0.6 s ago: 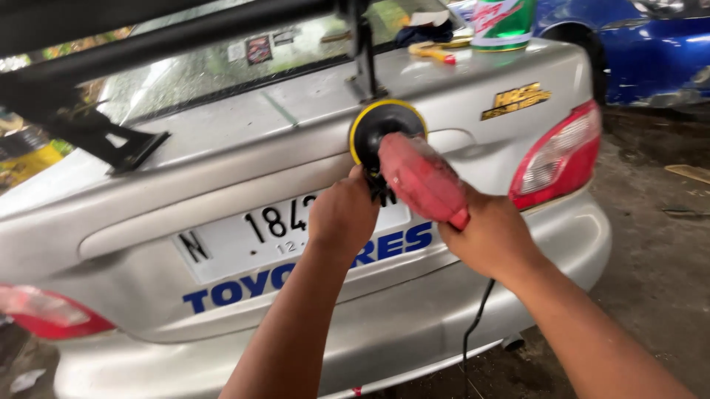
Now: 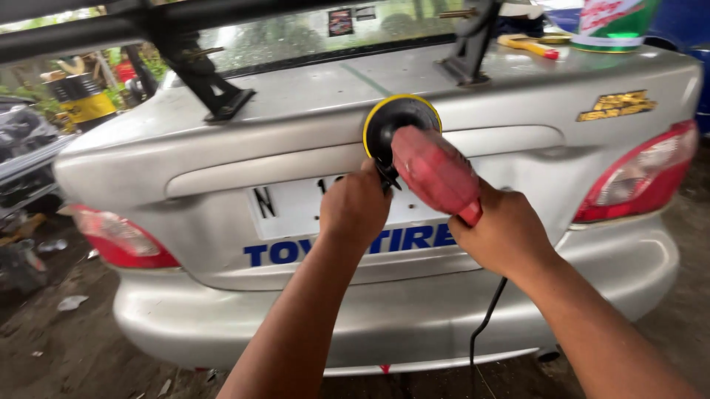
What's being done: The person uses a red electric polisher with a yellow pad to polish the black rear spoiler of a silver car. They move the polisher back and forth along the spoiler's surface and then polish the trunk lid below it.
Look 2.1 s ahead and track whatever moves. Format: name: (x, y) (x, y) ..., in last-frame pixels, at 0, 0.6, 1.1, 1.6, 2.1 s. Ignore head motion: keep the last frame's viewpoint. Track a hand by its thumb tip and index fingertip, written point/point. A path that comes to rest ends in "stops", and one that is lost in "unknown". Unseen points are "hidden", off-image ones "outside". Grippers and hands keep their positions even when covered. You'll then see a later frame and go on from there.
red electric polisher with yellow pad: (427, 164) (373, 174) (327, 174) (288, 175) (243, 184)
left hand: (385, 189)/(370, 182) (339, 200)/(329, 196) (297, 201)/(291, 199) (267, 202)/(267, 204) (237, 212)/(238, 214)
right hand: (459, 208)/(471, 210) (407, 217)/(413, 209) (360, 217)/(369, 207) (321, 215)/(327, 202) (276, 219)/(278, 196)

